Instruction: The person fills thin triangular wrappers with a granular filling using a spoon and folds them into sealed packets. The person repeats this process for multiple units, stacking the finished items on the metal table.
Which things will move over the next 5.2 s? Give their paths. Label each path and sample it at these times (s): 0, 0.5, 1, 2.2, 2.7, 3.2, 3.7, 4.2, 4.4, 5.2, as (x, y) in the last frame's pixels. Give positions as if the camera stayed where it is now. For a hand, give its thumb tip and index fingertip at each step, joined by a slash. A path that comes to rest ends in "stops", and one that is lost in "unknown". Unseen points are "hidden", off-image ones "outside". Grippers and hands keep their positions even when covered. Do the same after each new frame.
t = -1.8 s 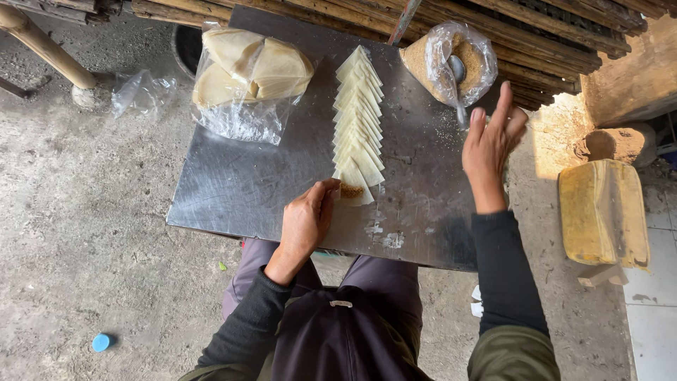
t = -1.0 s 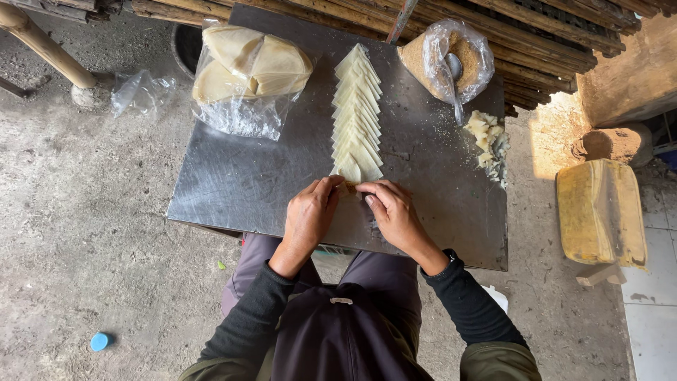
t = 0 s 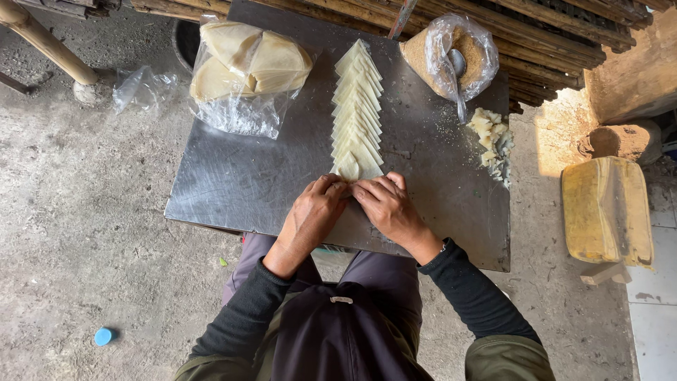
thin triangular wrapper: (349, 182) (350, 185) (352, 184) (352, 184) (353, 182) (351, 177) (349, 169) (347, 164) (347, 165) hidden
left hand: (342, 201)/(344, 187) (343, 200)/(345, 186) (342, 189)/(343, 183) (345, 189)/(340, 184) (348, 182)/(338, 180) (343, 177)/(339, 173) (331, 179)/(338, 164) (339, 174)/(336, 162) (340, 173)/(333, 162) (342, 175)/(340, 168)
right hand: (359, 195)/(353, 184) (359, 197)/(355, 188) (361, 190)/(357, 182) (357, 194)/(357, 186) (356, 189)/(356, 182) (357, 184)/(356, 175) (360, 188)/(359, 158) (359, 171)/(357, 152) (357, 161)/(356, 152) (349, 238)/(349, 230)

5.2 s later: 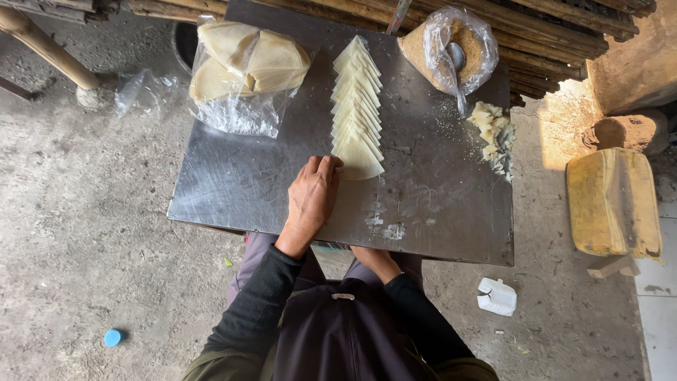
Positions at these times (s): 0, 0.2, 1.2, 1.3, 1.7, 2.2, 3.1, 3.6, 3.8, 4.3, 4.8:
metal spoon: (457, 76) (457, 76) (472, 73) (472, 71) (469, 60) (502, 75) (393, 167) (383, 171) (415, 152) (452, 84) (453, 86)
right hand: (349, 236)/(349, 227) (347, 280)/(343, 265) (480, 72)/(486, 66) (483, 68)/(487, 63) (473, 69)/(473, 67) (526, 77)/(519, 75) (419, 178)/(412, 171) (408, 195)/(404, 188) (439, 180)/(434, 173) (468, 119)/(461, 88) (382, 181)/(375, 169)

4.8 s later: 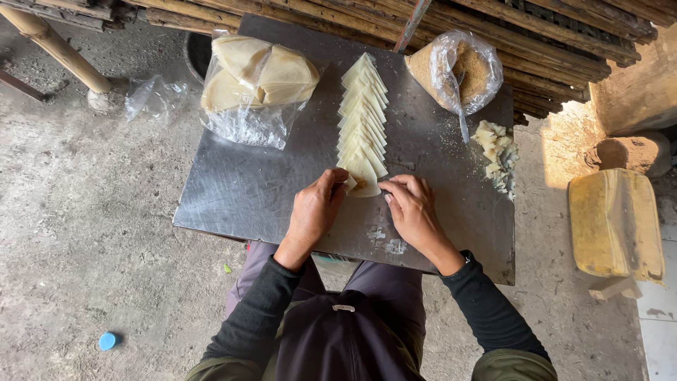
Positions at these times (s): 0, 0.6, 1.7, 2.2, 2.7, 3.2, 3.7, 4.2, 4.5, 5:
left hand: (344, 185)/(340, 175) (346, 189)/(347, 179) (351, 197)/(355, 184) (350, 193)/(353, 183) (351, 193)/(351, 190) (355, 206)/(357, 197) (355, 194)/(348, 186) (353, 191)/(347, 186) (351, 183)/(345, 178) (351, 182)/(345, 178)
right hand: (388, 196)/(381, 183) (365, 189)/(364, 181) (369, 192)/(361, 181) (366, 195)/(365, 188) (366, 199)/(366, 192) (366, 206)/(367, 199) (366, 202)/(367, 193) (366, 195)/(365, 187) stops

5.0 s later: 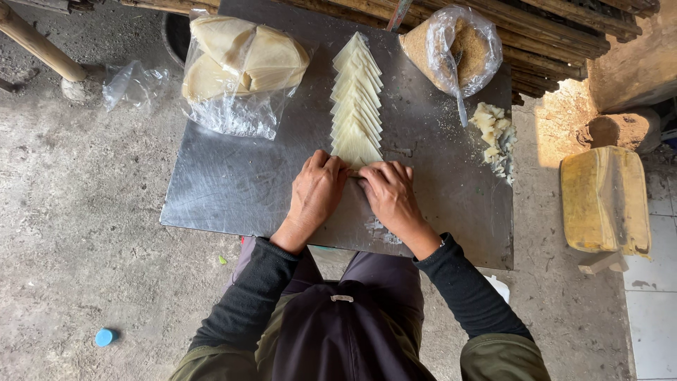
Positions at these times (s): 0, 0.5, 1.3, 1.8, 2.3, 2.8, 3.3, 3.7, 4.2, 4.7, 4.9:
metal spoon: (459, 89) (459, 89) (459, 89) (459, 89) (459, 89) (459, 89) (476, 70) (478, 66) (498, 72) (484, 105) (425, 153)
thin triangular wrapper: (353, 171) (355, 170) (356, 165) (354, 251) hidden hidden hidden hidden hidden hidden hidden
thin triangular wrapper: (358, 149) (358, 149) (358, 149) (358, 149) (370, 176) (371, 175) (371, 171) (371, 172) (372, 172) (367, 175) (366, 176)
right hand: (364, 182)/(361, 173) (366, 179)/(363, 170) (375, 176)/(366, 154) (367, 254)/(368, 249) (340, 266)/(343, 254) (469, 129)/(459, 99) (479, 88)/(482, 77) (483, 70)/(485, 66) (519, 72)/(512, 71) (530, 126)/(520, 121) (470, 164)/(462, 160)

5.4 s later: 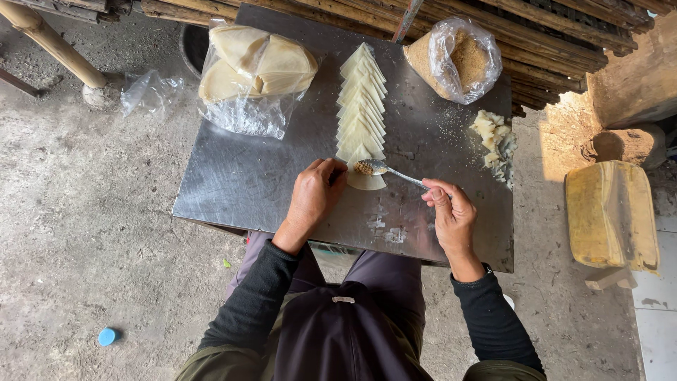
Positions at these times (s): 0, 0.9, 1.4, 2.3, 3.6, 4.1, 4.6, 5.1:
metal spoon: (398, 175) (411, 163) (488, 81) (461, 87) stops
left hand: (344, 174)/(342, 167) (345, 175)/(344, 168) (347, 173)/(349, 165) (349, 179)/(353, 166) (351, 184)/(354, 170) (355, 190)/(354, 175) (353, 191)/(358, 177) (355, 173)/(353, 166)
right hand: (435, 189)/(428, 181) (460, 166)/(454, 167) (509, 86)/(503, 84) (380, 192)/(384, 178) (366, 185)/(367, 172) (370, 192)/(365, 180) (368, 185)/(365, 176) (371, 178)/(371, 169)

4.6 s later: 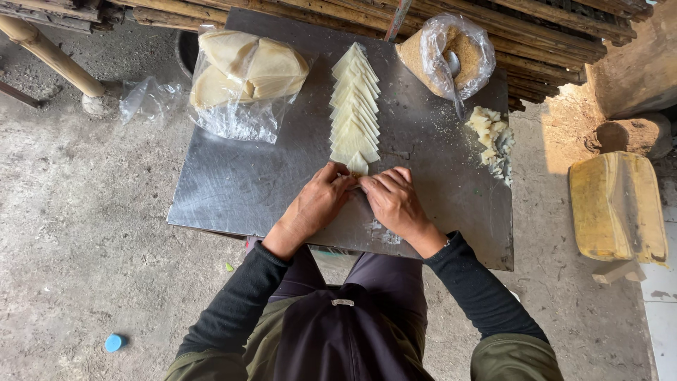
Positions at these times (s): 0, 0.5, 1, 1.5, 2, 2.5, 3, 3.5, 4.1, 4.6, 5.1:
thin triangular wrapper: (357, 176) (360, 175) (360, 173) (360, 171) (357, 173) (357, 171) (359, 169) (357, 167) (354, 161) (355, 160) (369, 179)
left hand: (351, 193)/(355, 179) (353, 174)/(350, 168) (356, 180)/(352, 173) (353, 173)/(349, 169) (352, 173)/(347, 170) (355, 175)/(348, 169) (353, 171)/(353, 165) (350, 166)/(350, 163) (339, 156)/(342, 151) (339, 155)/(340, 151) (335, 153)/(330, 149)
right hand: (366, 186)/(363, 178) (369, 179)/(369, 171) (365, 183)/(364, 174) (363, 180)/(362, 175) (367, 181)/(366, 173) (360, 182)/(363, 174) (360, 177)/(363, 168) (362, 173)/(361, 167) (362, 178)/(363, 159) (366, 161)/(373, 129) (381, 185)/(382, 181)

